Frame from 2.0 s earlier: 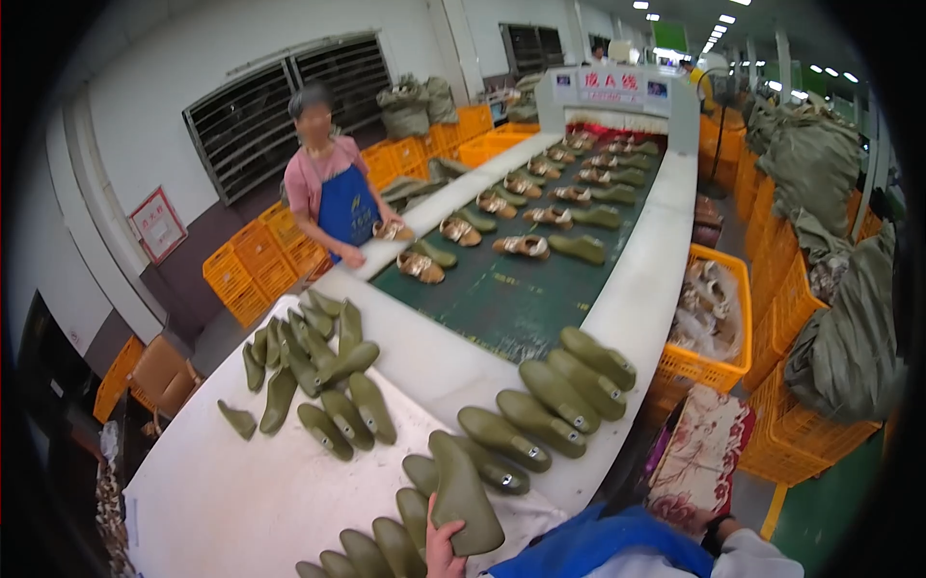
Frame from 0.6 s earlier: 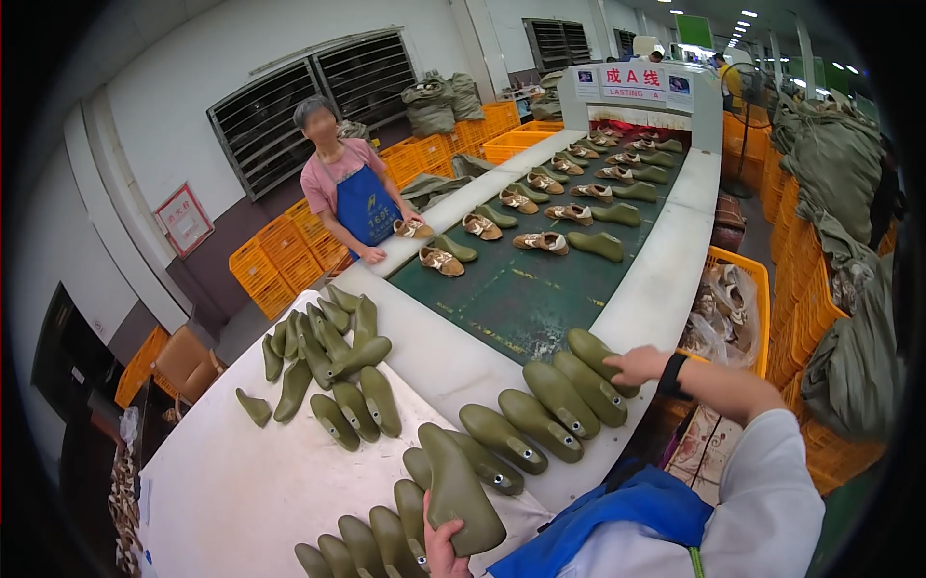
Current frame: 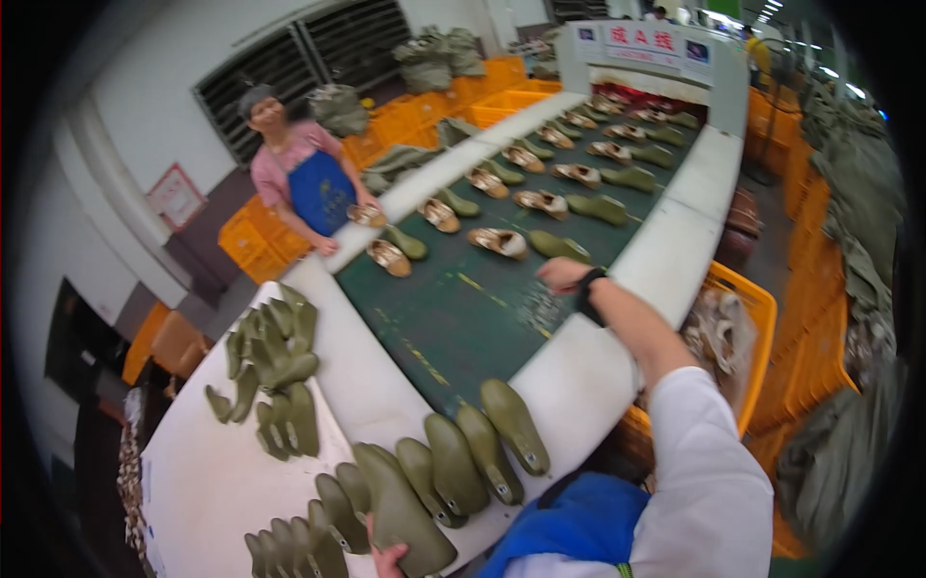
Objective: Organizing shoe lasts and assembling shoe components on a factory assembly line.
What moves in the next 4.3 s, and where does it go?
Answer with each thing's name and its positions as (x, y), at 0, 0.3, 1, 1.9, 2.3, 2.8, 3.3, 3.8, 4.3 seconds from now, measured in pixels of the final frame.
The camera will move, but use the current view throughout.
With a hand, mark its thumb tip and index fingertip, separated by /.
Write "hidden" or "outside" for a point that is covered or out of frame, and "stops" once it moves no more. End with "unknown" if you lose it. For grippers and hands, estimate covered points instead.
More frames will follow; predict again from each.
green shoe last: (402, 513) (418, 505) (416, 497) (407, 493) (400, 487) (468, 421) (439, 365) (426, 372) (427, 374)
green shoe last: (514, 425) (514, 425) (514, 425) (508, 424) (504, 419) (527, 408) (533, 310) (491, 291) (487, 287)
left hand: (420, 561)/(404, 541) (435, 560)/(414, 539) (435, 553)/(415, 528) (409, 532)/(387, 497) (403, 522)/(382, 490) (470, 445)/(445, 420) (436, 366)/(415, 361) (438, 380)/(419, 366) (442, 381)/(423, 365)
right hand: (552, 282)/(538, 279) (631, 200)/(622, 186) (667, 105)/(670, 92) (523, 455)/(512, 420) (521, 447)/(509, 413) (545, 418)/(529, 393) (544, 304)/(537, 297) (506, 315)/(496, 299) (500, 311)/(494, 296)

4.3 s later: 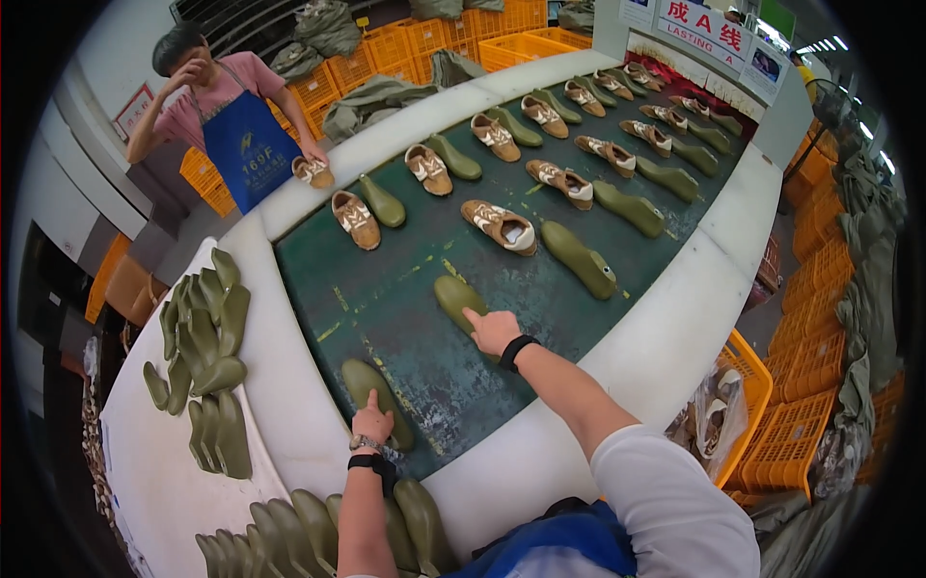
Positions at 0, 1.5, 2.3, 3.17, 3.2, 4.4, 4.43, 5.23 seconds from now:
green shoe last: (373, 400) (432, 409) stops
green shoe last: (463, 306) (534, 311) stops
brown and white shoe upper: hidden hidden hidden hidden hidden (541, 558) (543, 553) (428, 525)
left hand: (391, 413)/(369, 387) (515, 544)/(520, 504) (541, 533)/(544, 498) (562, 533)/(561, 499) (563, 533)/(561, 499) (389, 501)/(411, 521) (396, 501)/(416, 510) (481, 543)/(442, 490)
right hand: (475, 335)/(469, 310) (673, 424)/(676, 420) (708, 399)/(712, 387) (671, 410)/(687, 398) (673, 412)/(689, 398) (638, 505)/(596, 497) (627, 504)/(592, 499) outside/(474, 541)

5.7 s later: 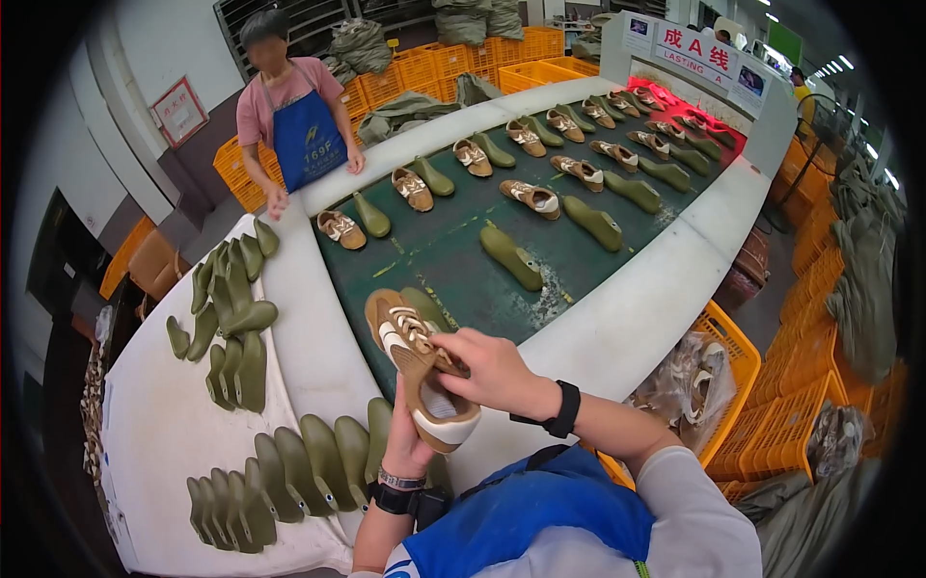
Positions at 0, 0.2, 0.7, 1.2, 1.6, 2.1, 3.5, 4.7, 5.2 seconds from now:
green shoe last: (427, 308) (427, 308) (427, 308) (427, 308) (427, 308) (432, 297) (463, 304) stops
brown and white shoe upper: (420, 367) (434, 366) (423, 381) (463, 268) (455, 224) (469, 230) stops
brown and white shoe upper: hidden hidden hidden hidden hidden hidden hidden (514, 383) (425, 367)
left hand: (397, 373)/(437, 358) (403, 371)/(410, 353) (416, 394)/(412, 366) (437, 375)/(427, 337) (393, 440)/(380, 414) (406, 485)/(381, 456) (389, 496)/(370, 461) (469, 413)/(471, 370) (413, 406)/(395, 363)
right hand: (442, 377)/(439, 340) (444, 370)/(439, 347) (437, 418)/(436, 394) (474, 316)/(473, 302) (462, 265)/(454, 257) (454, 333)/(444, 310) (615, 423)/(607, 428) (554, 350)/(533, 342) (443, 407)/(423, 381)

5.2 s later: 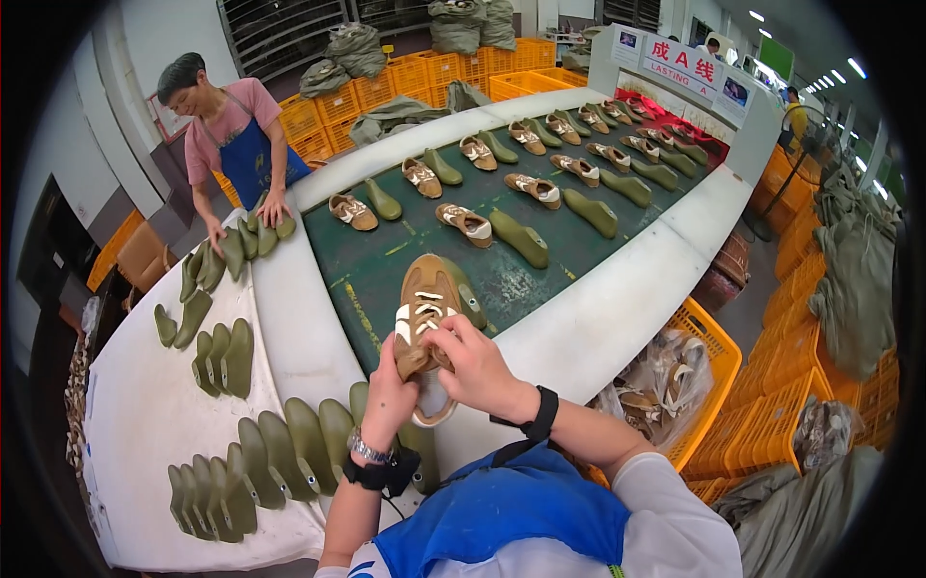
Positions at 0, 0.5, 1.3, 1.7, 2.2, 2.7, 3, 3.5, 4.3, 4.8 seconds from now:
brown and white shoe upper: (428, 332) (423, 375) (416, 399) (448, 258) (498, 267) (516, 287) (511, 333) (431, 317) (413, 254) (413, 254)
left hand: (414, 375)/(397, 332) (417, 393)/(415, 364) (411, 416)/(406, 397) (390, 431)/(374, 402) (374, 472)/(354, 451) (389, 470)/(372, 451) (400, 469)/(379, 443) (398, 463)/(384, 440) (382, 464)/(374, 445) (380, 455)/(369, 435)
right hand: (446, 371)/(429, 342) (446, 397)/(427, 375) (437, 454)/(422, 425) (470, 251)/(470, 254) (517, 232)/(517, 249) (535, 259)/(534, 274) (516, 330)/(523, 330) (446, 330)/(446, 316) (485, 340)/(476, 337) (688, 180)/(710, 165)

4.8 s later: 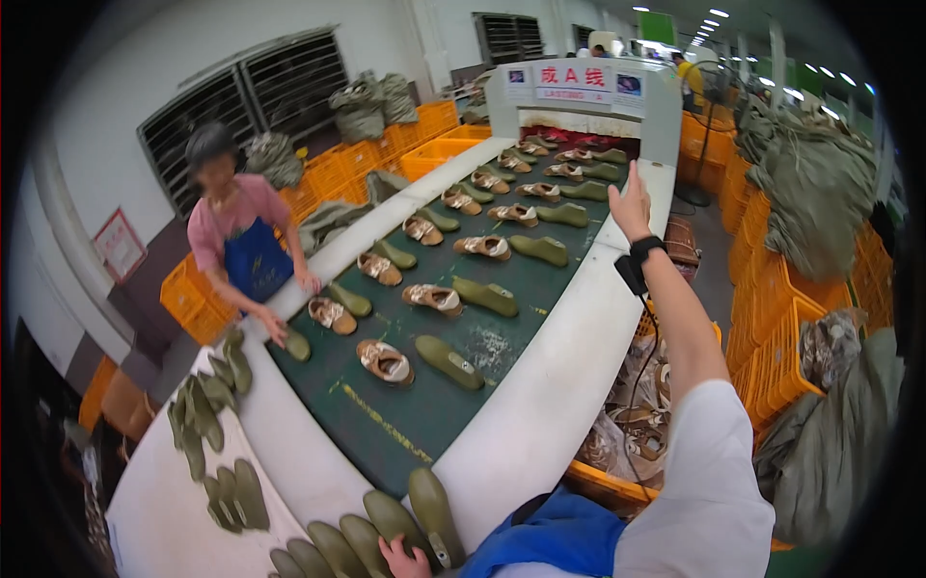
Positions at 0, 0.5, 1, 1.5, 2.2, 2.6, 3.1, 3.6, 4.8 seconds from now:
green shoe last: (434, 516) (433, 515) (437, 492) (437, 483) (396, 461) (370, 425) (389, 425) (298, 441) (258, 436)
green shoe last: (395, 526) (395, 526) (395, 526) (395, 526) (395, 526) (395, 526) (395, 526) (395, 526) (389, 412)
left hand: (417, 547)/(400, 533) (430, 545)/(399, 529) (432, 554)/(409, 536) (429, 559)/(411, 539) (436, 562)/(419, 543) (433, 562)/(421, 546) (432, 559)/(420, 545) (434, 557)/(414, 539) (399, 569)/(383, 559)
right hand: (610, 199)/(626, 176) (455, 520)/(435, 510) (444, 505)/(432, 491) (457, 394)/(451, 388) (429, 480)/(416, 472) (391, 448)/(386, 444) (409, 443)/(406, 441) (312, 445)/(308, 436) (404, 426)/(401, 427)

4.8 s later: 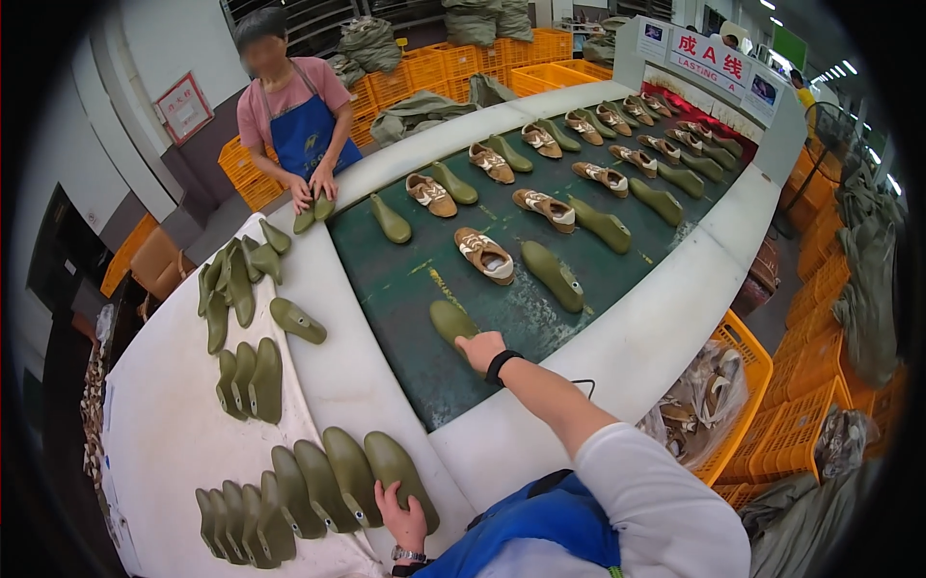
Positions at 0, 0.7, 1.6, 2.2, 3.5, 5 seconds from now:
green shoe last: (456, 328) (484, 309) stops
brown and white shoe upper: hidden hidden hidden hidden (452, 450) (435, 278)
left hand: (410, 501)/(398, 487) (408, 494)/(393, 479) (399, 488)/(388, 471) (456, 471)/(447, 452) (365, 419)/(383, 402) (414, 495)/(406, 482)
right hand: (466, 347)/(462, 346) (604, 401)/(602, 387) (657, 439)/(656, 440) (697, 405)/(697, 400) (523, 501)/(529, 462) (455, 309)/(454, 296)

